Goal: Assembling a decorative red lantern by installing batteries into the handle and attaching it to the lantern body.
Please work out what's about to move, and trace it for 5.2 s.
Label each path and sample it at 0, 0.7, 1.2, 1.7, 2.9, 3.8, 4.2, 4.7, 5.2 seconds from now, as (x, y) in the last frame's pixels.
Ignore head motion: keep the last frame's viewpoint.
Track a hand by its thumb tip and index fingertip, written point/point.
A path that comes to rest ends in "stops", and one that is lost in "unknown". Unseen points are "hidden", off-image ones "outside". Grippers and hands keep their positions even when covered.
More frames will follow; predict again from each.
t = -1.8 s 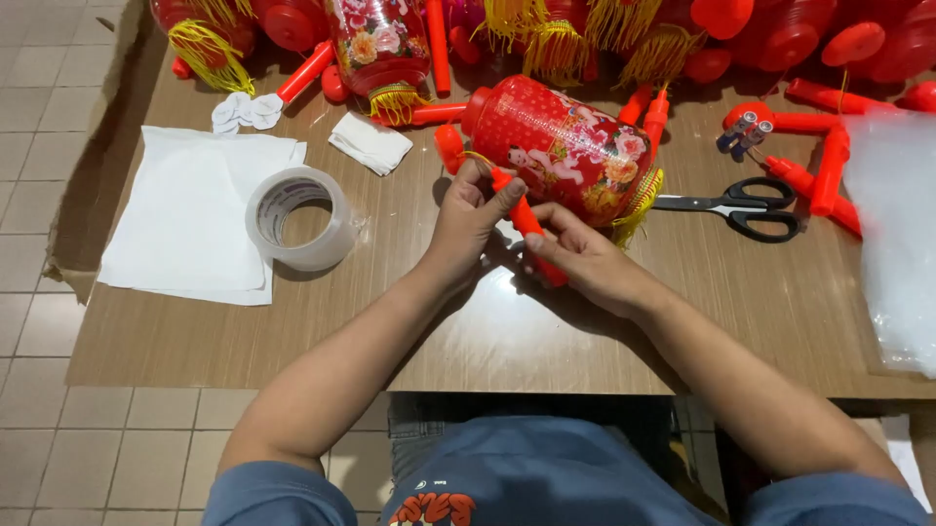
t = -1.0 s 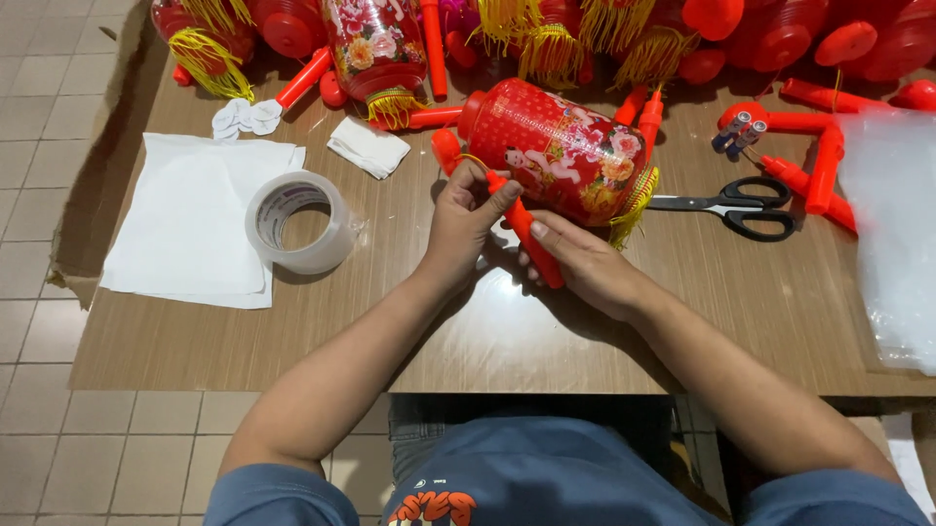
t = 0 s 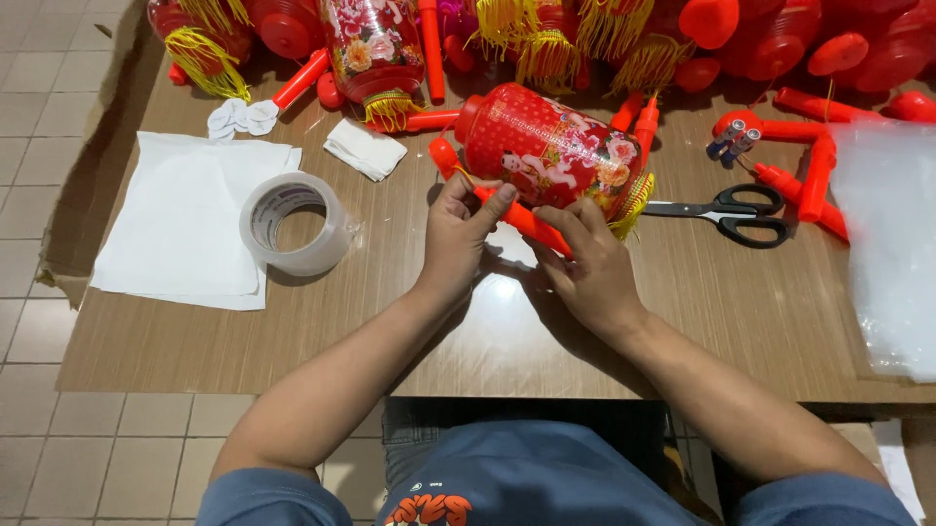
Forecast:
red tubular lantern handle: (532, 226) (537, 237) (559, 226) (562, 232) (558, 239) (536, 223) (553, 252) (544, 246) (555, 246)
red conical handle cap with cord: (484, 194) (473, 185) (507, 235) (450, 251) stops
small white tissue: (364, 149) (364, 149) (364, 149) (360, 145) (542, 215) (487, 183) (521, 225) (513, 221) (522, 231)
left hand: (524, 185)/(509, 192) (479, 160)/(472, 182) (517, 214)/(490, 241) (399, 181)/(390, 157) (541, 234)/(533, 220) (484, 180)/(484, 183) (526, 221)/(542, 203) (527, 214)/(526, 209) (543, 244)/(549, 221)
right hand: (534, 244)/(537, 212) (520, 251)/(539, 231) (528, 245)/(535, 230) (531, 246)/(537, 226) (538, 250)/(533, 239) (540, 227)/(515, 229) (553, 221)/(523, 242) (519, 253)/(520, 235) (532, 254)/(528, 215)

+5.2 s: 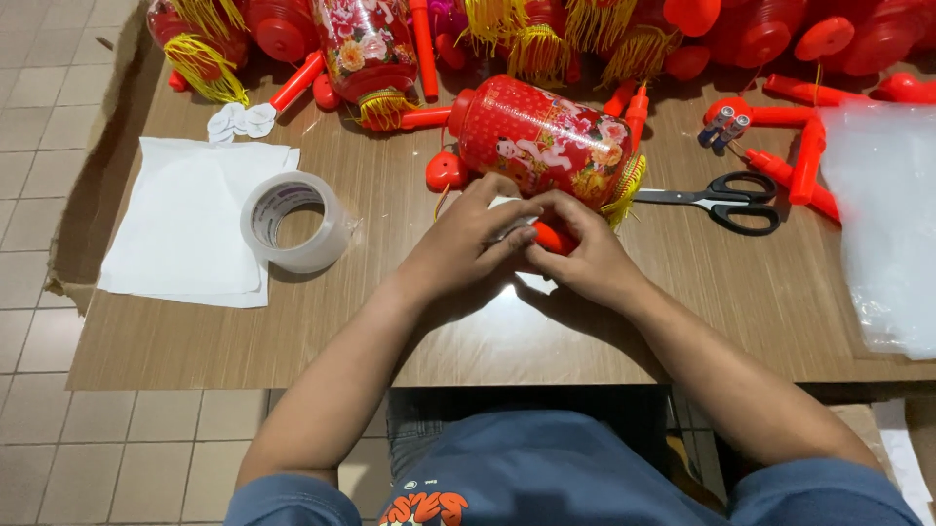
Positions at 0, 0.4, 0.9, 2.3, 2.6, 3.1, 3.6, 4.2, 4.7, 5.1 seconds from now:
red tubular lantern handle: (547, 235) (532, 236) (525, 212) (549, 212) (547, 203) (539, 253) (549, 225) (541, 239) (531, 237) (527, 217)
small white tissue: (509, 216) (493, 218) (470, 194) (527, 225) (520, 222) (515, 210) (506, 222) (514, 212) (505, 206) (491, 194)
left hand: (533, 232)/(539, 210) (514, 206)/(491, 225) (492, 180)/(482, 196) (539, 246)/(534, 233) (535, 227)/(520, 239) (511, 220)/(529, 197) (504, 222)/(519, 209) (522, 219)/(513, 216) (506, 192)/(490, 224) (488, 185)/(474, 220)
right hand: (525, 244)/(519, 206) (519, 244)/(522, 212) (531, 225)/(535, 195) (532, 220)/(538, 204) (546, 200)/(534, 185) (523, 230)/(514, 223) (524, 230)/(522, 216) (523, 249)/(515, 226) (507, 250)/(511, 204) (529, 229)/(532, 199)

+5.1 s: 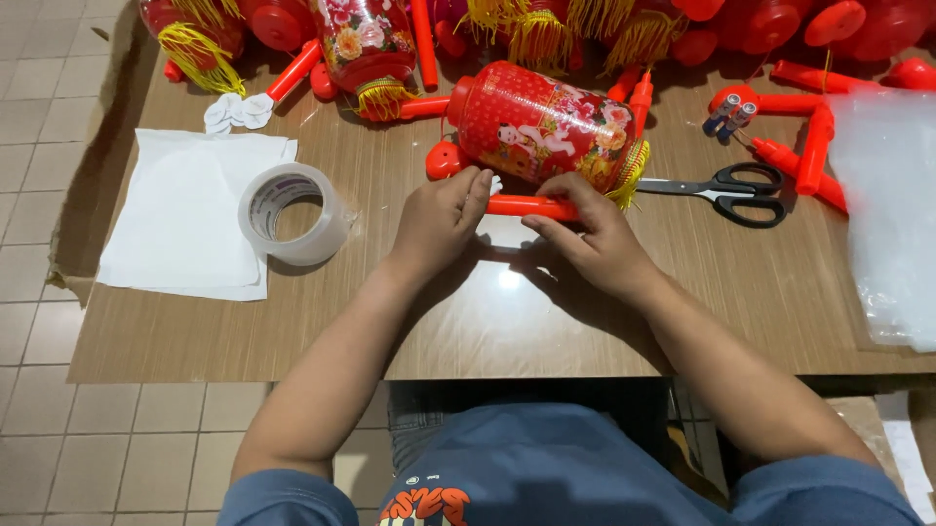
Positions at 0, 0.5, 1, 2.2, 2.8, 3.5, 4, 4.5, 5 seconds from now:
red tubular lantern handle: (529, 207) (520, 212) (534, 204) (521, 203) (544, 192) (538, 203) (518, 208) (547, 217) (540, 228)
small white tissue: (493, 184) (496, 184) (492, 183) (478, 176) (531, 196) (529, 194) (512, 196) (538, 212) (521, 257)
left hand: (490, 175)/(476, 211) (499, 183)/(480, 205) (490, 175)/(479, 204) (467, 166)/(468, 197) (520, 212)/(542, 166) (532, 205)/(520, 187) (513, 192)/(489, 218) (533, 209)/(514, 232) (532, 215)/(515, 250)
right hand: (532, 220)/(534, 189) (542, 198)/(534, 202) (534, 220)/(549, 178) (534, 227)/(536, 189) (549, 203)/(548, 179) (536, 218)/(535, 187) (526, 229)/(522, 198) (531, 211)/(551, 245) (520, 220)/(536, 239)

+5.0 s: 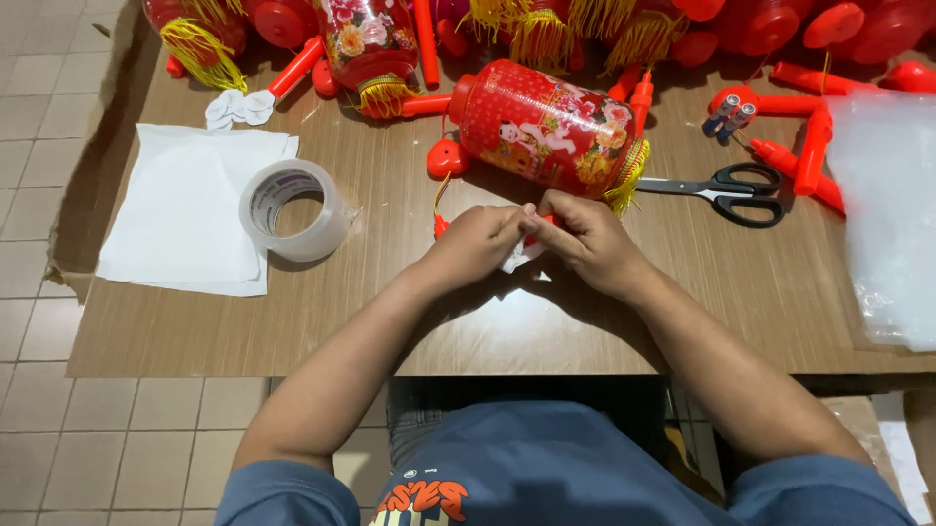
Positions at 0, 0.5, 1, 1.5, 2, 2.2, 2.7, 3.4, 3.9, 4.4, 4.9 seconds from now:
red tubular lantern handle: (538, 225) (529, 206) (555, 179) (552, 231) (544, 212) (546, 208) (536, 206) (534, 202) (533, 201) (544, 209) (537, 207)
small white tissue: (519, 254) (499, 225) (512, 196) (517, 186) (500, 183) (496, 178) (491, 173) (491, 177) (484, 167) (495, 180) (482, 161)
left hand: (530, 212)/(513, 248) (505, 192)/(491, 234) (516, 184)/(516, 198) (511, 197)/(523, 167) (512, 185)/(510, 196) (508, 179)/(502, 194) (501, 177)/(498, 192) (504, 181)/(502, 192) (493, 172)/(491, 177) (507, 194)/(513, 180) (485, 169)/(493, 158)
right hand: (518, 217)/(534, 236) (548, 212)/(545, 186) (559, 193)/(552, 163) (540, 218)/(529, 203) (527, 217)/(520, 190) (528, 218)/(529, 186) (535, 213)/(529, 209) (534, 210)/(522, 200) (541, 200)/(521, 195) (528, 218)/(524, 189) (525, 224)/(530, 189)

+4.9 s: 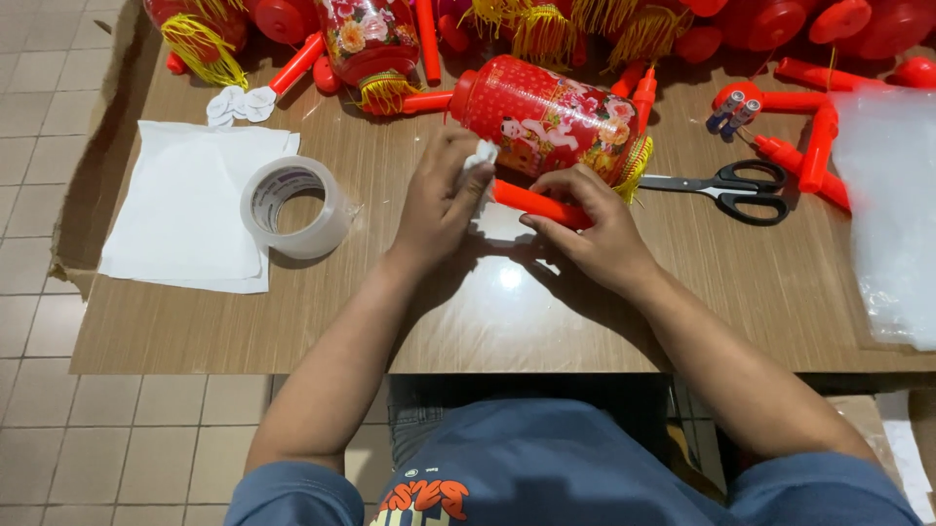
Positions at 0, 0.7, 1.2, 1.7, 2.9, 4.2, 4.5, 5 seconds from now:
red tubular lantern handle: (538, 205) (541, 220) (537, 200) (553, 187) (547, 208) (570, 186) stops
small white tissue: (483, 158) (519, 207) (513, 188) (506, 184) (514, 188) (534, 226) (538, 228) (542, 221)
left hand: (486, 166)/(494, 155) (525, 195)/(498, 213) (511, 186)/(492, 208) (506, 175)/(489, 202) (502, 202)/(510, 177) (530, 233)/(522, 227) (541, 247)/(537, 234) (532, 236)/(546, 223)
right hand: (527, 221)/(531, 187) (516, 232)/(538, 210) (541, 213)/(550, 183) (554, 195)/(562, 170) (536, 231)/(552, 198) (559, 222)/(569, 200) stops

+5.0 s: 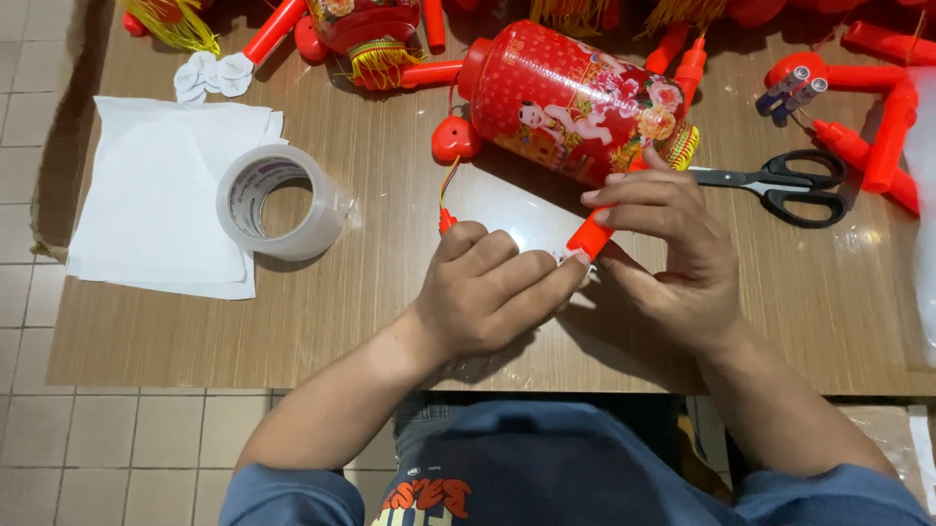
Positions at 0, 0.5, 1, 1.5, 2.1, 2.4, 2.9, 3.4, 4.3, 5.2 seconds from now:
red tubular lantern handle: (607, 215) (604, 219) (609, 213) (619, 209) (606, 213) (608, 213) (591, 200) (570, 212) (577, 210) (586, 205)
small white tissue: (576, 260) (575, 250) hidden hidden hidden hidden (530, 201) (538, 210) hidden (532, 214)
left hand: (564, 280)/(581, 261) (563, 261)/(576, 258) (566, 257)/(576, 239) (546, 241)/(574, 199) (542, 250)/(553, 218) (534, 254)/(546, 225) (524, 208)/(527, 186) (558, 230)/(519, 230) (562, 236)/(564, 206) (541, 211)/(551, 191)
right hand: (592, 247)/(605, 228) (592, 250)/(601, 228) (599, 238)/(614, 214) (594, 227)/(610, 193) (584, 230)/(594, 197) (586, 233)/(596, 196) (618, 201)/(644, 169) (588, 231)/(615, 184) (581, 193)/(580, 201) (580, 217)/(598, 172)

